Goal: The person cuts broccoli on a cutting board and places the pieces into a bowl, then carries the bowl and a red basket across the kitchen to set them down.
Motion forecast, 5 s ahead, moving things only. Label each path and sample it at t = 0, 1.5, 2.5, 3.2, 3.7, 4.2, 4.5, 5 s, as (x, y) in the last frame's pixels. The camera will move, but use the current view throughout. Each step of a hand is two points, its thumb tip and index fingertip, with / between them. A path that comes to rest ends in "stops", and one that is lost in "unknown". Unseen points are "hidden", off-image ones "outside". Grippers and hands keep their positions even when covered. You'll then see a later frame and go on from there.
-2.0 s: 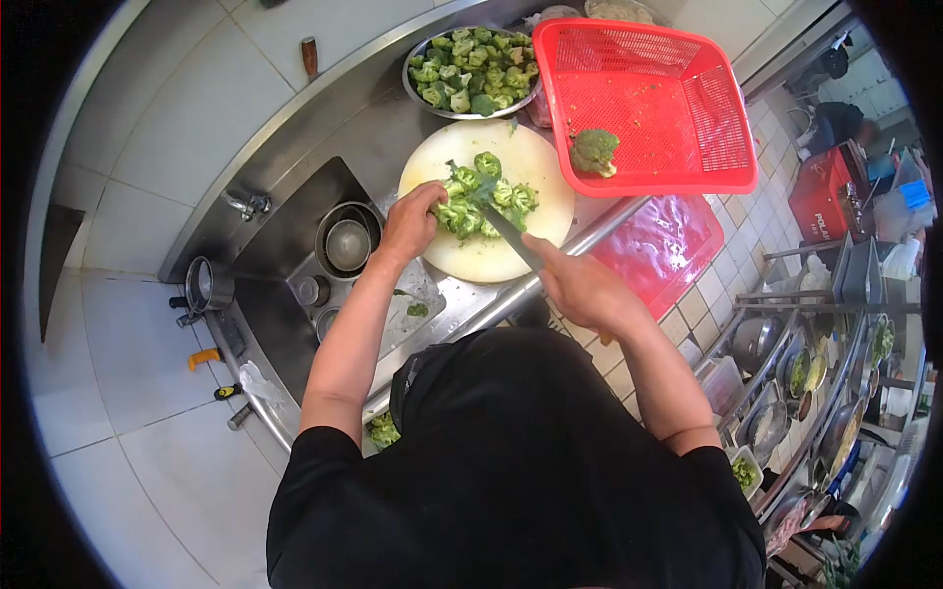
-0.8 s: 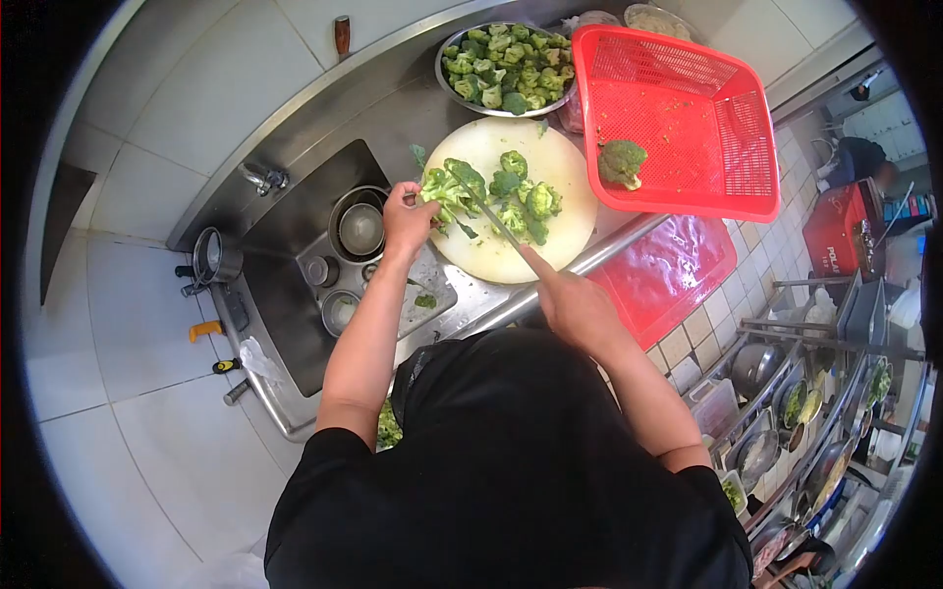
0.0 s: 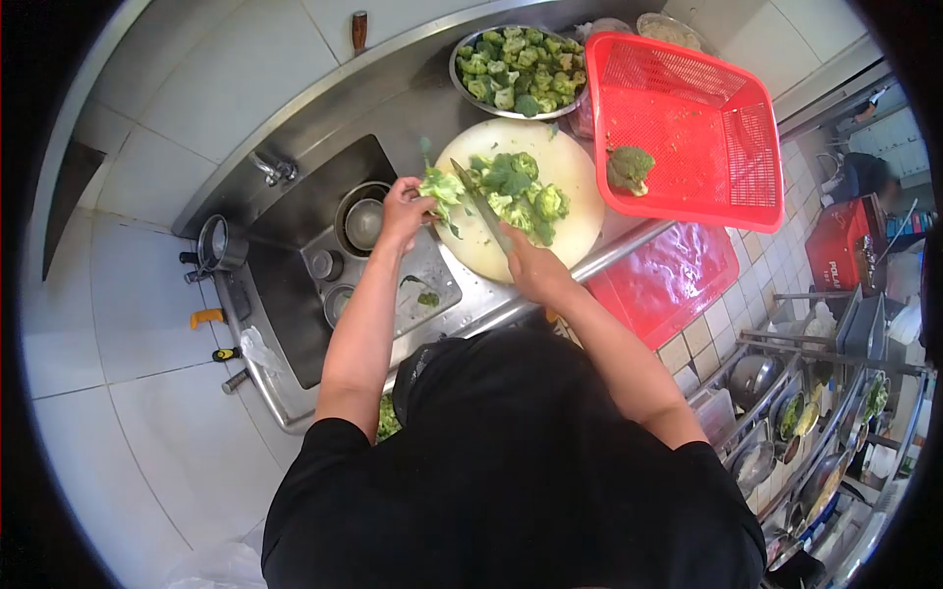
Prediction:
kitchen knife with orange handle: (497, 228) (572, 222) (603, 276) (591, 264) (549, 288) (540, 274) (529, 272) (529, 278)
thick broccoli stalk: (439, 188) (382, 425) hidden hidden hidden hidden hidden hidden
small broccoli offcut: hidden (424, 157) (444, 123) hidden hidden hidden hidden hidden
large broccoli floret: hidden hidden (496, 184) (495, 187) (452, 160) (462, 221) (467, 231) (470, 225)
left hand: (436, 203)/(427, 188) (366, 471)/(341, 463) (447, 133)/(448, 122) (491, 192)/(518, 173) (457, 139)/(456, 151) (460, 206)/(454, 223) (457, 225)/(455, 237) (466, 244)/(459, 236)
right hand: (514, 258)/(510, 225) (599, 253)/(594, 216) (612, 324)/(624, 292) (609, 316)/(615, 282) (580, 330)/(574, 296) (572, 315)/(567, 277) (560, 316)/(554, 278) (561, 322)/(555, 283)

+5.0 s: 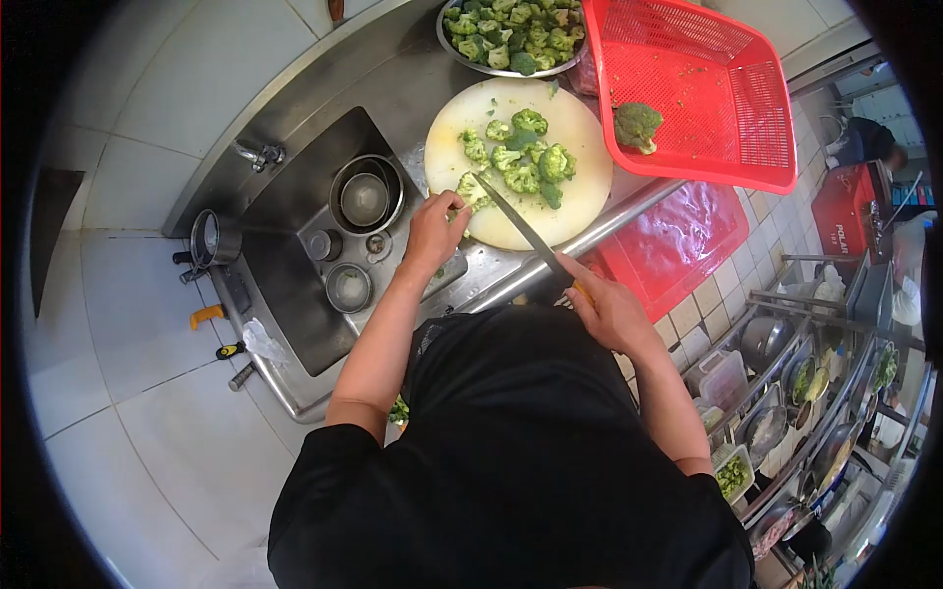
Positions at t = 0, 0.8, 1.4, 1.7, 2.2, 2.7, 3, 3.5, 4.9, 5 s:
kitchen knife with orange handle: (539, 246) (529, 249) (583, 244) (599, 257) (630, 241) (629, 233) (590, 234) (509, 256) (587, 252) (579, 247)
large broccoli floret: (471, 191) (473, 197) (492, 194) (466, 181) (410, 81) outside (519, 11) hidden hidden hidden
left hand: (468, 212)/(461, 205) (463, 213)/(457, 203) (487, 212)/(496, 174) (469, 178)/(481, 171) (401, 69)/(418, 75) (517, 6)/outside (514, 22)/outside (388, 70)/(360, 58) (515, 202)/(507, 182) (515, 201)/(507, 183)
right hand: (576, 291)/(567, 250) (560, 288)/(548, 254) (609, 295)/(609, 257) (622, 309)/(624, 272) (653, 292)/(653, 260) (648, 288)/(649, 257) (627, 288)/(619, 251) (540, 289)/(513, 254) (616, 308)/(614, 272) (611, 300)/(608, 268)

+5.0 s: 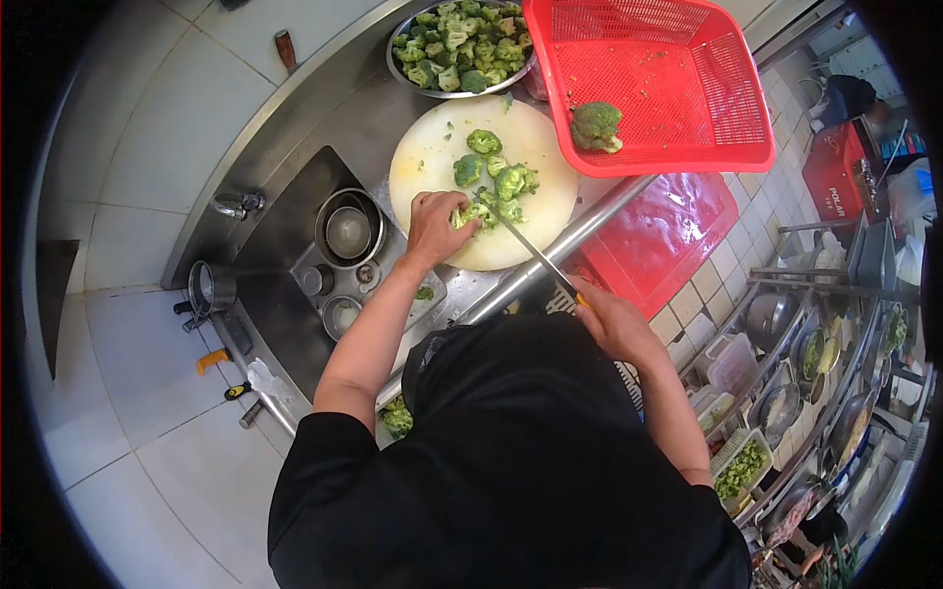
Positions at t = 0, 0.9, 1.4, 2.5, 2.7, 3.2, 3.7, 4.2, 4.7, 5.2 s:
kitchen knife with orange handle: (544, 262) (541, 268) (590, 266) (597, 259) (593, 253) (583, 224) (535, 246) (491, 245) (497, 253) (507, 249)
broccoli floret: (476, 214) (472, 215) (479, 211) (432, 19) (436, 16) hidden hidden hidden hidden hidden
broccoli floret: (483, 141) (483, 141) (483, 141) (483, 141) (483, 141) (483, 142) (429, 191) (436, 203) (442, 204) (431, 209)
left hand: (479, 223)/(469, 206) (478, 229)/(470, 206) (492, 225)/(482, 193) (449, 19)/(429, 13) (452, 16)/(425, 9) (474, 148)/(479, 134) (415, 198)/(413, 190) (429, 211)/(425, 209) (433, 212)/(428, 212) (418, 209)/(411, 194)
right hand: (582, 311)/(576, 279) (570, 300)/(567, 273) (617, 312)/(618, 287) (622, 307)/(623, 285) (619, 297)/(620, 279) (612, 273)/(614, 252) (576, 294)/(569, 263) (526, 279)/(525, 253) (527, 289)/(529, 264) (541, 291)/(542, 265)

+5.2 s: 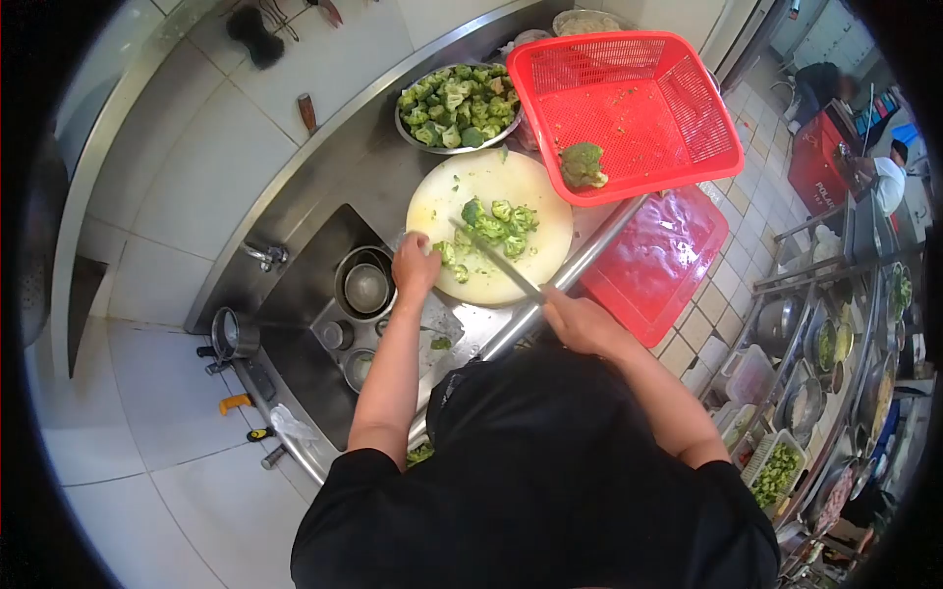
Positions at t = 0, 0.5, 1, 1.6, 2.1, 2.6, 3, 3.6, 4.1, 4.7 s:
kitchen knife with orange handle: (516, 277) (548, 280) (541, 279) (538, 288) (518, 301) (569, 266) (570, 275) (576, 275) (569, 270) (571, 264)
dark green broccoli floret: (473, 211) (473, 211) (473, 211) (473, 211) (455, 201) (417, 225) hidden hidden hidden hidden
left hand: (434, 253)/(427, 241) (486, 250)/(482, 237) (485, 249)/(481, 239) (479, 247)/(475, 233) (452, 200)/(453, 204) (401, 212)/(415, 216) (513, 258)/(496, 200) (501, 254)/(517, 209) (501, 252)/(515, 214) (501, 250)/(510, 212)
right hand: (550, 310)/(548, 289) (579, 314)/(576, 296) (570, 315)/(572, 297) (564, 318)/(566, 302) (554, 327)/(550, 312) (593, 306)/(592, 292) (590, 310)/(590, 297) (599, 311)/(601, 296) (597, 305)/(595, 291) (603, 295)/(601, 283)

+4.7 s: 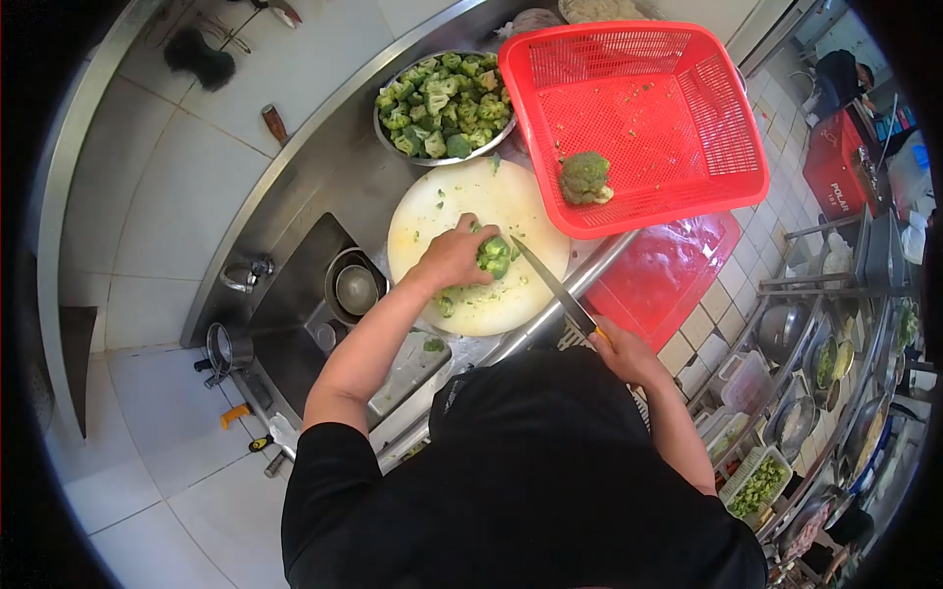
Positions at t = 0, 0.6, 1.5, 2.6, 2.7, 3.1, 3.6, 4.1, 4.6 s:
kitchen knife with orange handle: (564, 297) (562, 291) (562, 294) (583, 292) (584, 291) (579, 291) (579, 305) (553, 231) (543, 262)
handful of cut broccoli florets: (491, 255) (475, 221) (469, 87) (441, 101) (441, 101) hidden hidden hidden hidden
few small broccoli pieces: hidden (445, 288) (445, 288) (428, 261) (416, 250) (405, 91) (456, 68) hidden hidden
left hand: (488, 279)/(499, 235) (484, 238)/(471, 201) (494, 90)/(475, 65) (434, 278)/(435, 252) (427, 264)/(424, 240) (420, 100)/(412, 78) (462, 73)/(454, 50) (418, 235)/(407, 214) (440, 211)/(425, 187)
right hand: (596, 336)/(595, 318) (594, 332)/(592, 313) (591, 335)/(594, 316) (607, 335)/(604, 321) (609, 339)/(605, 326) (605, 343)/(607, 325) (594, 352)/(600, 331) (568, 272)/(572, 238) (562, 312)/(561, 278)

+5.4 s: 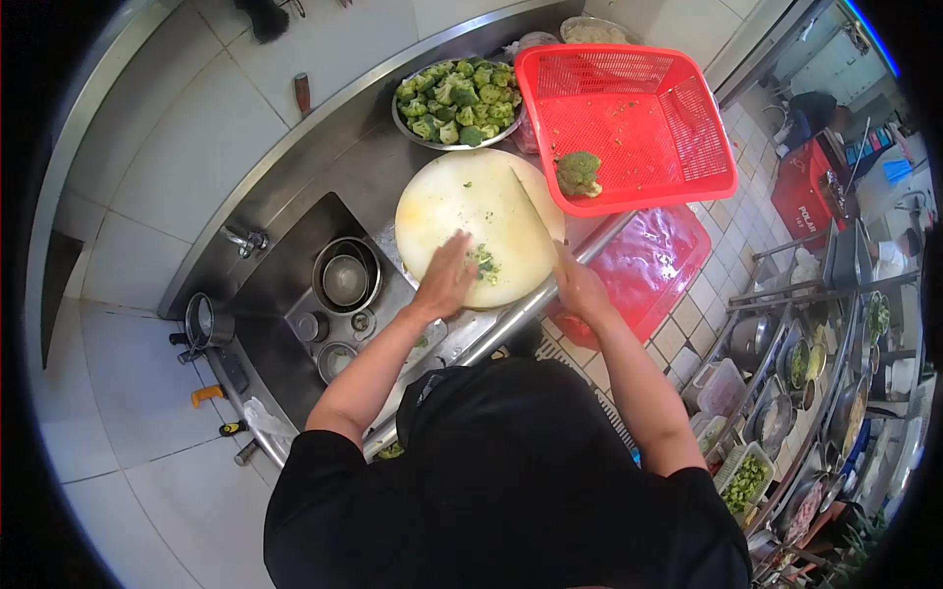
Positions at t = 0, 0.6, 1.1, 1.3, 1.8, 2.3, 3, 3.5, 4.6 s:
kitchen knife with orange handle: (548, 233) (546, 264) (552, 295) (518, 294) (486, 325) (452, 450) (698, 215) (723, 295) (562, 278)
small whole broccoli head: (578, 174) (578, 174) (578, 174) (578, 174) (578, 174) (578, 174) (578, 174) (601, 157) (476, 221)
broccoli crumbs and leaf scraps: (483, 262) (479, 263) (481, 267) (482, 259) (464, 367) (445, 492) hidden hidden hidden
left hand: (472, 262)/(464, 232) (449, 202)/(439, 185) (478, 262)/(459, 233) (501, 257)/(466, 222) (439, 273)/(421, 248) (346, 505)/(320, 513) (606, 178)/(587, 142) (609, 170)/(599, 136) (470, 236)/(448, 222)
right hand: (559, 270)/(561, 244) (564, 305)/(565, 279) (567, 320)/(560, 314) (540, 316)/(531, 313) (509, 332)/(499, 333) (472, 436)/(471, 437) (712, 249)/(698, 236) (729, 323)/(722, 310) (588, 312)/(584, 288)

